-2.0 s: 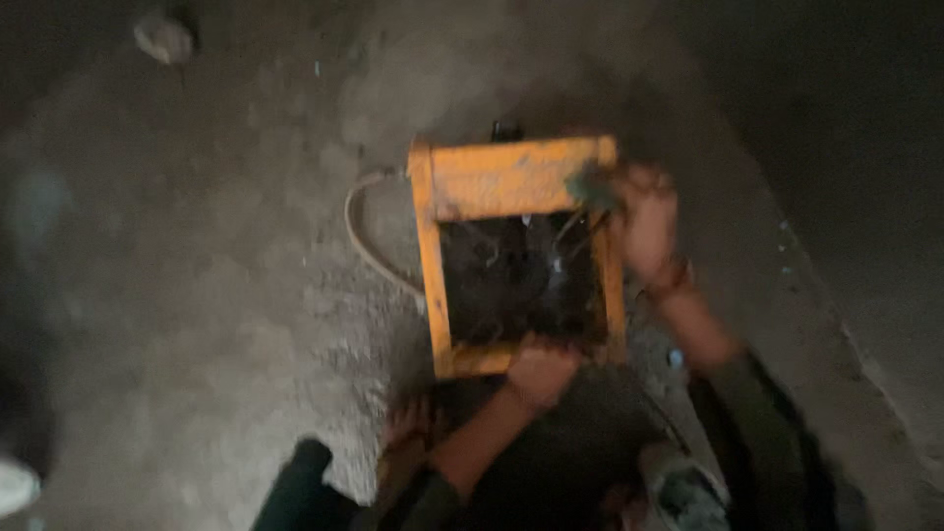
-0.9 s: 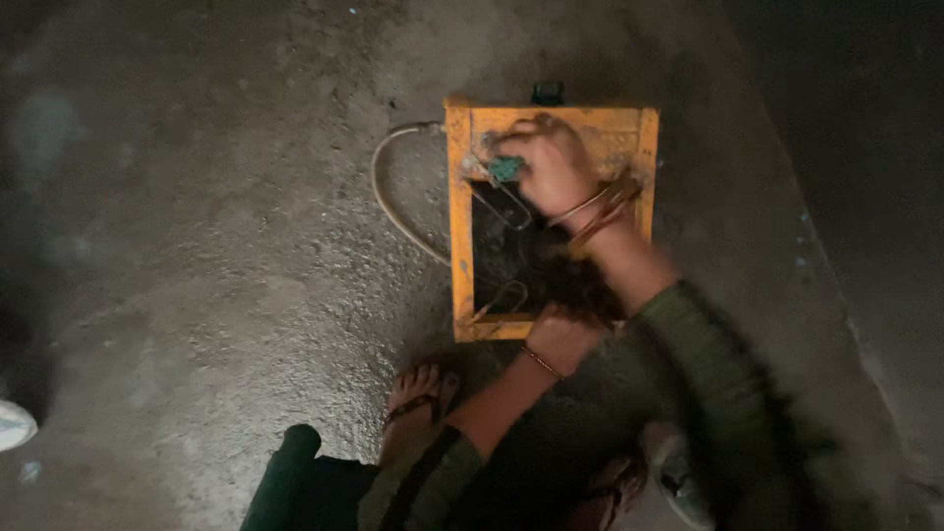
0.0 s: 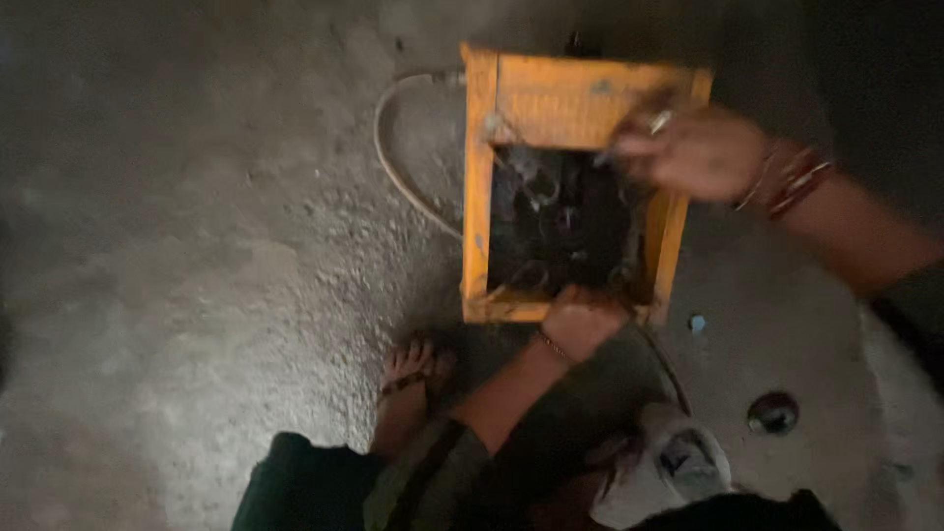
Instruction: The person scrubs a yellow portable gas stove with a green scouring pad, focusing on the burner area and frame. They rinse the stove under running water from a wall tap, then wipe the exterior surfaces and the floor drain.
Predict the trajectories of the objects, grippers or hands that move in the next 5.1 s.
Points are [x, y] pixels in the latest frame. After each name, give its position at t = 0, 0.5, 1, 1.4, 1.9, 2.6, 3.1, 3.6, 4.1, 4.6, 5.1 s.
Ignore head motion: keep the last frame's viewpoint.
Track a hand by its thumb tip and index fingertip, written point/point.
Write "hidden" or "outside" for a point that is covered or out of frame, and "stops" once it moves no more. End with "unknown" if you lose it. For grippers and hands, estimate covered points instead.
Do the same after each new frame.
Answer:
yellow portable gas stove: [575, 189] [585, 204] [590, 215] [600, 219] [597, 208] [595, 217] [592, 202] [598, 202] [590, 185] [597, 203] [584, 193]
green scouring pad: [617, 162] [601, 160] [517, 142] [527, 163] [518, 108] [499, 178] [514, 134] [521, 95] [520, 137] [526, 164] [501, 244]
left hand: [611, 322]/[601, 331] [611, 326]/[605, 331] [622, 327]/[616, 329] [639, 320]/[634, 313] [638, 328]/[631, 332] [655, 308]/[652, 292] [653, 309]/[652, 300] [643, 313]/[652, 292] [645, 300]/[658, 272] [643, 303]/[648, 291] [595, 335]/[608, 315]
right hand: [624, 183]/[605, 168] [618, 153]/[579, 136] [568, 151]/[531, 135] [554, 140]/[513, 122] [546, 135]/[523, 116] [527, 143]/[496, 116] [547, 129]/[512, 103] [548, 129]/[520, 94] [549, 148]/[520, 119] [553, 155]/[519, 126] [534, 233]/[504, 221]

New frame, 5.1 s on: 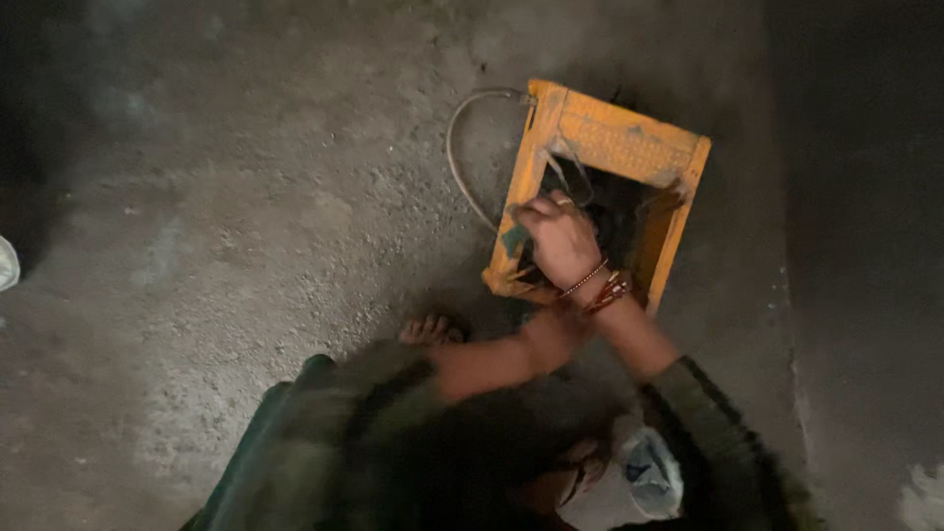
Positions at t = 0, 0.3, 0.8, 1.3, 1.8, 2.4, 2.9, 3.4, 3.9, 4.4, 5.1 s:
yellow portable gas stove: [597, 202] [620, 224] [620, 224] [620, 224] [620, 224] [620, 224] [604, 228] [585, 202] [591, 192] [588, 215] [589, 199]
green scouring pad: [515, 236] [505, 271] [574, 311] [540, 317] [523, 322] [598, 362] [542, 334] [636, 336] [637, 318] [639, 333] [642, 297]
left hand: [581, 337]/[596, 320] [382, 305]/[390, 294] [447, 262]/[449, 252] [455, 254]/[457, 248] [409, 255]/[415, 240] [485, 275]/[489, 249] [540, 274]/[544, 237] [547, 285]/[526, 267] stops
right hand: [547, 230]/[521, 215] [513, 283]/[509, 274] [557, 315]/[553, 300] [555, 335]/[562, 309] [533, 346]/[529, 323] [585, 371]/[598, 345] [570, 346]/[574, 324] [625, 353]/[639, 325] [641, 345]/[642, 320] [653, 337]/[658, 315] [649, 315]/[656, 296]

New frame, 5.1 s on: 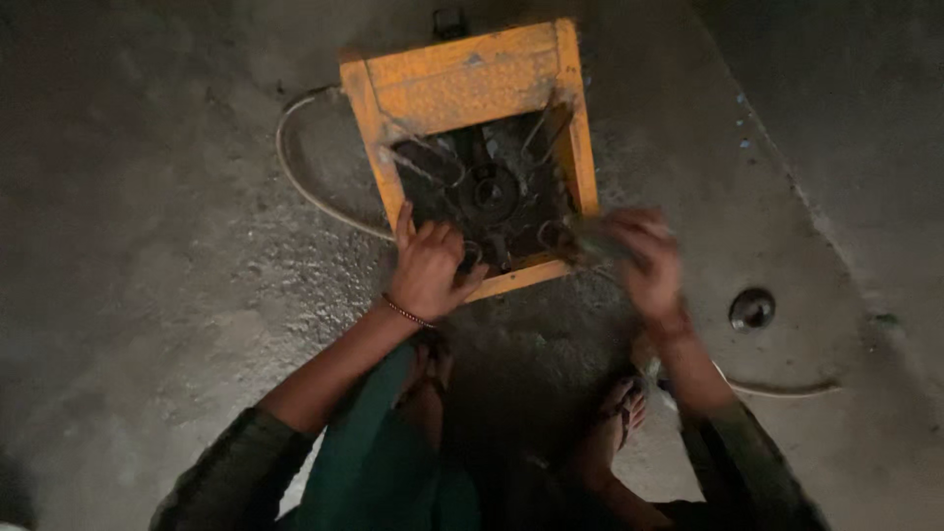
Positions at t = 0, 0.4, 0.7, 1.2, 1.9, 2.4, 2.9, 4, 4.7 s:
yellow portable gas stove: [476, 162] [482, 139] [490, 112] [488, 123] [478, 142] [455, 134] [452, 160] [428, 76] [420, 45]
green scouring pad: [593, 242] [596, 175] [598, 121] [607, 120] [576, 81] [510, 40] [546, 111] [444, 129] [412, 111]
left hand: [483, 270]/[454, 259] [483, 265]/[459, 249] [486, 260]/[463, 245] [487, 259]/[462, 248] [483, 266]/[460, 252] [476, 262]/[453, 244] [430, 230]/[379, 190] [451, 179]/[422, 138] [455, 171]/[423, 130]
right hand: [610, 259]/[606, 235] [614, 151]/[602, 141] [622, 127]/[611, 130] [651, 119]/[635, 110] [600, 83]/[598, 55] [483, 90]/[473, 68] [558, 112]/[559, 75] [477, 127]/[455, 96] [422, 110]/[393, 98]

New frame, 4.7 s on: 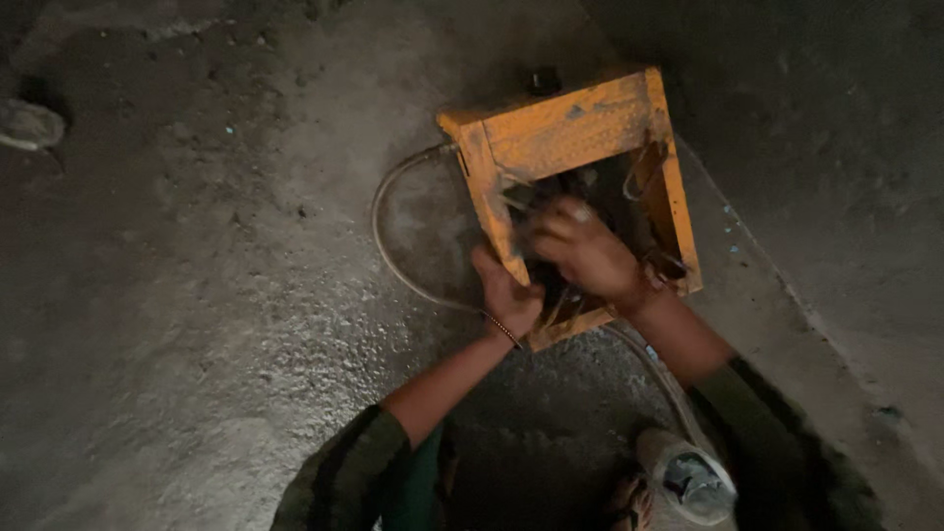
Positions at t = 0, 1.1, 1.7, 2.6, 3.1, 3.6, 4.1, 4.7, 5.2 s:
yellow portable gas stove: [575, 204] [576, 206] [573, 211] [588, 209] [589, 199] [566, 201] [609, 177] [573, 192] [613, 221]
green scouring pad: [528, 240] [561, 231] [575, 256] [559, 345] [701, 257] [686, 264] [645, 273] [767, 321] hidden
left hand: [537, 278]/[507, 240] [537, 277]/[516, 244] [543, 272]/[507, 244] [526, 255]/[506, 242] [529, 258]/[498, 231] [517, 256]/[487, 226] [542, 223]/[509, 210] [539, 240]/[523, 227] [558, 224]/[563, 222]
right hand: [535, 238]/[513, 230] [579, 214]/[553, 203] [601, 259]/[576, 244] [575, 330]/[572, 302] [687, 282]/[702, 253] [661, 269]/[673, 233] [635, 298]/[652, 268] [719, 328]/[730, 308] outside

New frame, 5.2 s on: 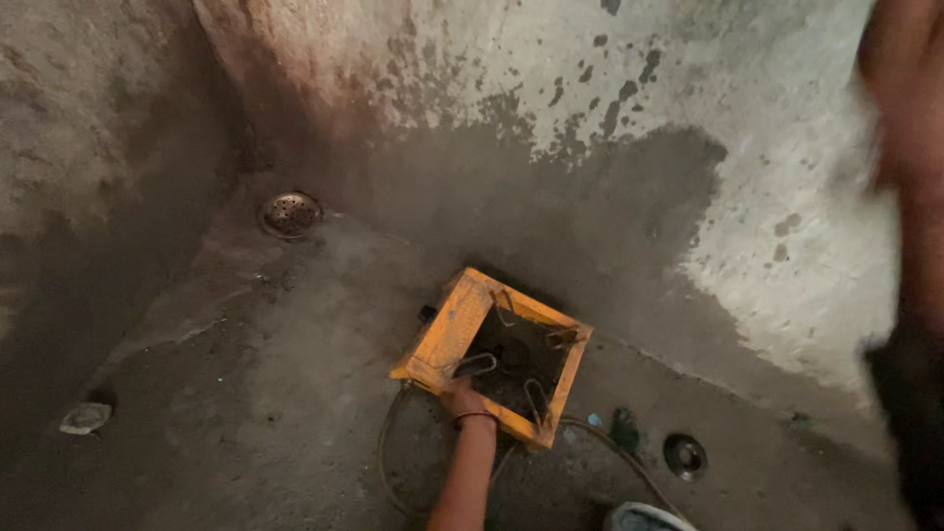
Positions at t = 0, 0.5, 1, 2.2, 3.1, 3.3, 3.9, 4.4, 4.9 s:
yellow portable gas stove: [494, 354] [508, 318] [536, 304] [536, 304] [483, 334] [487, 328] [512, 287] [535, 267] [531, 266]
left hand: [463, 372]/[468, 370] [518, 297]/[525, 301] [593, 122]/[613, 110] [561, 268]/[564, 268] [447, 357]/[444, 356] [457, 339]/[449, 342] [499, 264]/[484, 258] [471, 242]/[485, 228] [459, 239]/[468, 237]
right hand: [755, 169]/[776, 117] [692, 134]/[694, 114] [666, 85]/[653, 83] [627, 339]/[629, 340] [590, 409]/[579, 401] [623, 435]/[617, 423] [503, 266]/[491, 232] [520, 269]/[516, 229] [578, 265]/[599, 252]

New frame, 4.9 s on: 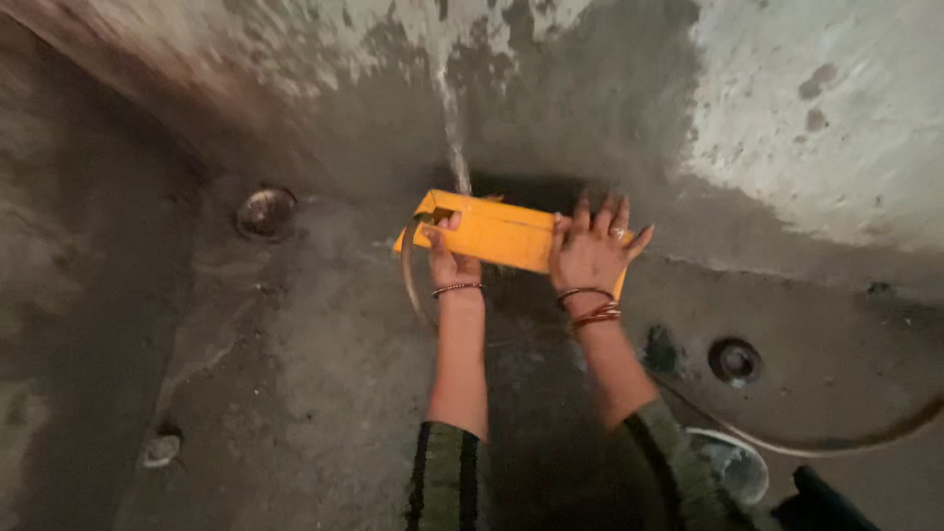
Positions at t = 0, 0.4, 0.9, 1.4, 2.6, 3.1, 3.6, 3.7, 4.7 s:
yellow portable gas stove: [516, 239] [464, 265] [442, 299] [485, 331] [509, 331] [527, 313] [501, 333] [502, 337] [446, 327]
left hand: [431, 234]/[443, 227] [381, 279]/[389, 269] [355, 308]/[378, 270] [374, 351]/[401, 322] [467, 282]/[446, 273] [494, 309]/[424, 284] [450, 347]/[400, 326] [446, 352]/[402, 336] [397, 356]/[369, 337]
right hand: [556, 231]/[578, 209] [504, 241]/[514, 235] [521, 282]/[525, 266] [494, 328]/[486, 302] [440, 254]/[432, 258] [413, 277]/[402, 261] [494, 271]/[482, 259] [499, 230]/[494, 223] [469, 242]/[457, 222]

